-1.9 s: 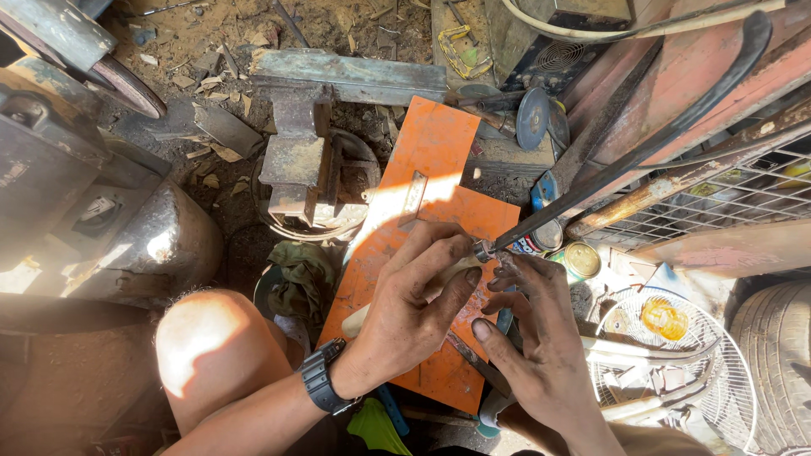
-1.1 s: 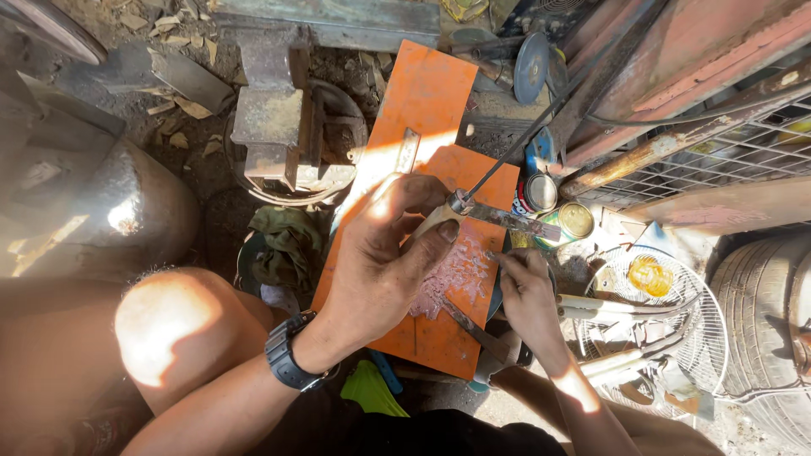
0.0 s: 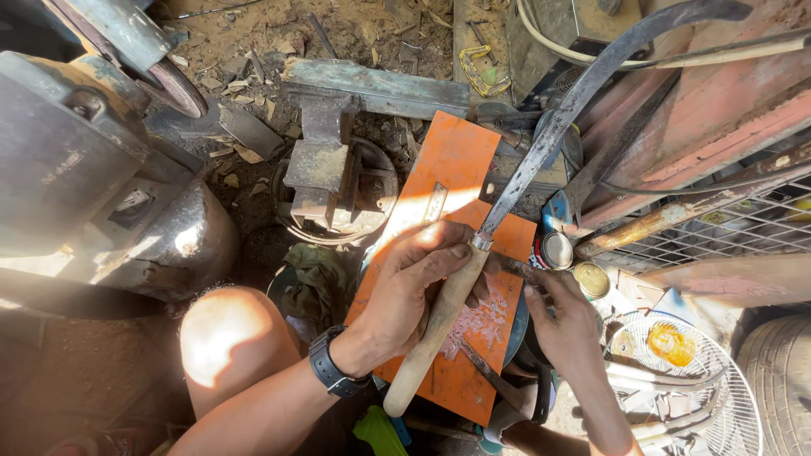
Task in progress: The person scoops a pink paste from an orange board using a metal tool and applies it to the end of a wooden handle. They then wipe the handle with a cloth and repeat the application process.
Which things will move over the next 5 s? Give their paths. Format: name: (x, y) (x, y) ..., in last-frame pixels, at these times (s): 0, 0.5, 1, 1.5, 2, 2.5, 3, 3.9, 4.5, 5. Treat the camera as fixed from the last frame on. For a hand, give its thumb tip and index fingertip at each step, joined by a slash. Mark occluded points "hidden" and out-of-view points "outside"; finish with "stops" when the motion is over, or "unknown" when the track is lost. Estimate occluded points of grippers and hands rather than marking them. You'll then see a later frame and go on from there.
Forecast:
curved sickle with wooden handle: (488, 231) (470, 215) (508, 249) (512, 263) (481, 232) (267, 192) (194, 219) (188, 212) (230, 203) (230, 195)
olive green cloth: (312, 281) (312, 281) (312, 281) (312, 281) (312, 281) hidden hidden (273, 324) (213, 268) (246, 270)
left hand: (457, 250)/(477, 248) (463, 252)/(485, 246) (499, 290)/(501, 251) (498, 304)/(511, 268) (462, 260)/(482, 247) (239, 227)/(281, 199) (160, 256)/(211, 241) (157, 245)/(201, 220) (246, 250)/(248, 217) (248, 241)/(249, 222)
right hand: (528, 291)/(533, 271) (521, 288)/(523, 273) (528, 306)/(514, 285) (522, 307)/(516, 284) (536, 283)/(542, 247) (303, 395)/(297, 380) (316, 300)/(317, 291) (301, 299)/(287, 276) (295, 247)/(293, 219) (290, 299)/(310, 278)

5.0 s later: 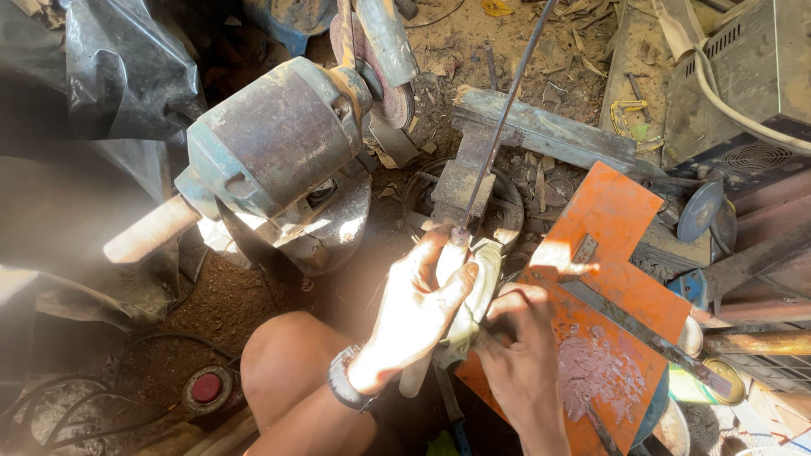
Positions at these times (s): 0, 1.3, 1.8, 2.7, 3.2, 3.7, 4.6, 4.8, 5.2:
curved sickle with wooden handle: (465, 224) (501, 251) (527, 240) (524, 248) (530, 256) (524, 251) (509, 242) (508, 238) (506, 248)
olive green cloth: (471, 298) (540, 283) (520, 286) (506, 305) (525, 307) (505, 307) (536, 298) (532, 307) (511, 300)
left hand: (474, 270)/(473, 252) (484, 286)/(475, 244) (474, 300)/(485, 254) (493, 294)/(497, 269) (489, 305)/(503, 269) (494, 294)/(492, 269) (475, 275)/(481, 262) (483, 275)/(480, 256) (483, 278)/(482, 263)
right hand: (464, 325)/(480, 308) (566, 244)/(544, 249) (518, 252)/(526, 271) (506, 278)/(503, 248) (528, 281)/(523, 249) (508, 279)/(502, 252) (548, 283)/(548, 255) (533, 290)/(544, 258) (519, 285)/(520, 263)

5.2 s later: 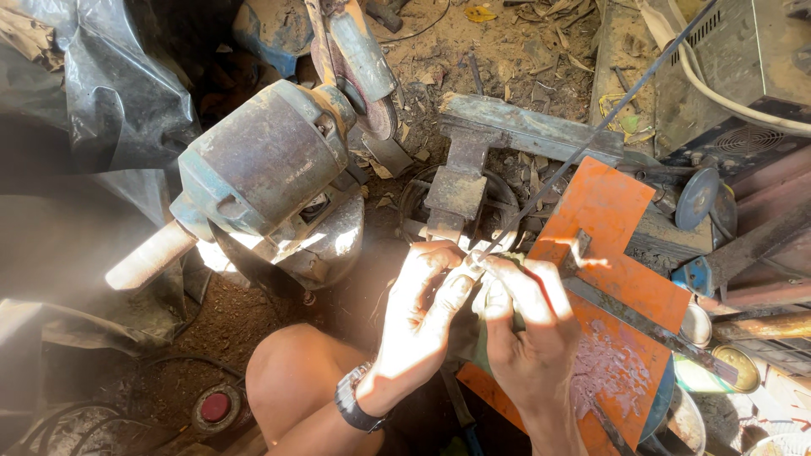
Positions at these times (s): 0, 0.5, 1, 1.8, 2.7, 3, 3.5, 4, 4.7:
curved sickle with wooden handle: (487, 252) (481, 247) (498, 249) (500, 261) (485, 253) (472, 248) (486, 255) (83, 347) outside
olive green cloth: (487, 304) (492, 311) (487, 320) (498, 319) (492, 336) (488, 333) (502, 321) hidden hidden
left hand: (466, 283)/(465, 269) (457, 278)/(458, 266) (480, 295)/(481, 269) (468, 293)/(481, 275) (459, 277)/(475, 263) (442, 273)/(459, 265) (445, 284)/(462, 295) (131, 402)/(77, 387) (215, 448)/outside
right hand: (501, 287)/(500, 266) (504, 292)/(511, 264) (495, 284)/(516, 263) (521, 280)/(526, 266) (524, 291)/(533, 268) (512, 307)/(536, 258) (502, 279)/(511, 272) (500, 290)/(505, 278) (486, 354)/(484, 341)

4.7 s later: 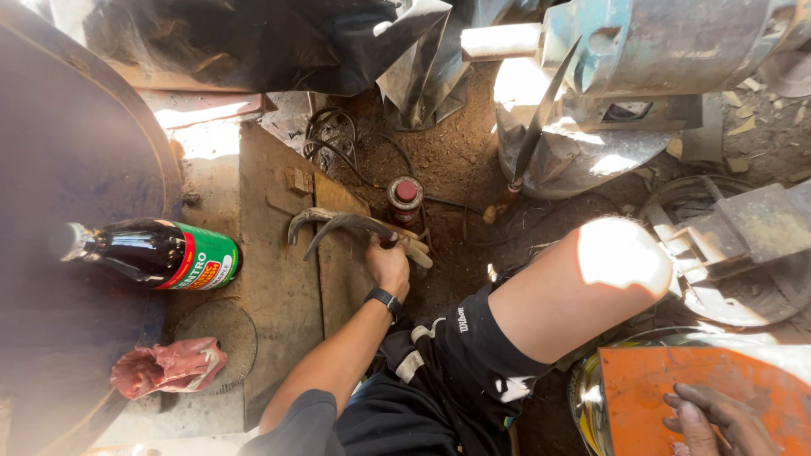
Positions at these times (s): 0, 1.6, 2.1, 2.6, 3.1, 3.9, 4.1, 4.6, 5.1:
right hand: (692, 407)/(688, 395) outside outside outside outside outside outside outside outside

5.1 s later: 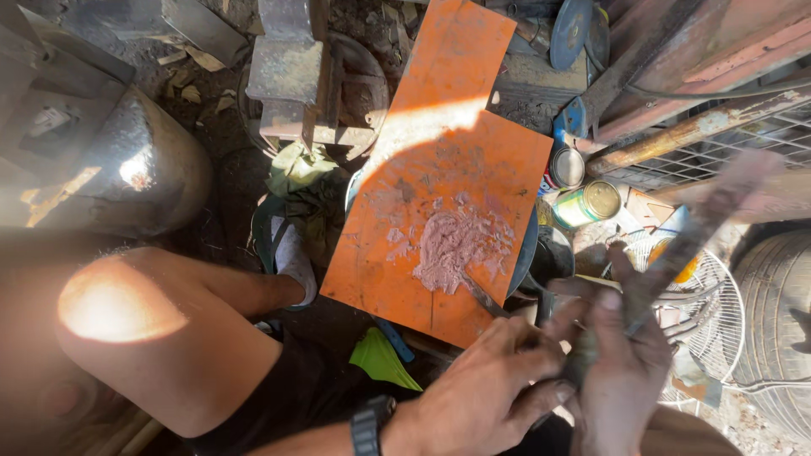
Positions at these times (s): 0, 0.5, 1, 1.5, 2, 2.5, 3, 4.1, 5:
L-shaped metal try square: (659, 276) (683, 345) (542, 381) (481, 387) (470, 387) (494, 349) (479, 349) (480, 364) (497, 370)
small metal putty knife: (484, 299) (495, 310) (449, 329) (429, 318) (433, 311) (431, 311) (439, 314) (442, 314) (418, 268)
left hand: (552, 399)/(553, 369) (535, 349)/(520, 325) (463, 371)/(462, 356) (429, 336)/(429, 316) (434, 347)/(429, 318) (432, 331)/(436, 322) (438, 344)/(436, 327) (436, 332)/(444, 357) (411, 294)/(410, 304)
right hand: (615, 297)/(622, 263) (671, 362)/(709, 323) (529, 376)/(539, 342) (454, 374)/(459, 328) (452, 371)/(459, 333) (470, 319)/(476, 293) (463, 326)/(469, 296) (463, 351)/(467, 326) (470, 348)/(482, 307)

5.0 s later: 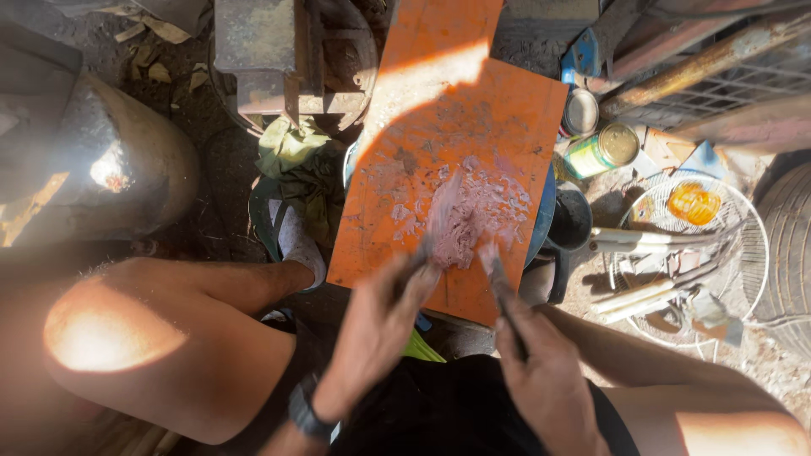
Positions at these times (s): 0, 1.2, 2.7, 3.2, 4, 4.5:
L-shaped metal try square: (520, 339) (512, 314) (544, 287) (529, 283) (528, 240) (535, 229)
small metal putty knife: (427, 243) (409, 68) (416, 60) (412, 60) (411, 75) (404, 72)
left hand: (423, 272)/(423, 282) (394, 95)/(393, 76) (394, 99)/(392, 78) (393, 97)/(390, 75) (392, 104)/(390, 86) (386, 101)/(383, 83)
right hand: (491, 322)/(499, 276) (492, 305)/(484, 246) (517, 278)/(502, 232) (504, 260)/(488, 215) (511, 230)/(497, 187) (516, 221)/(508, 180)

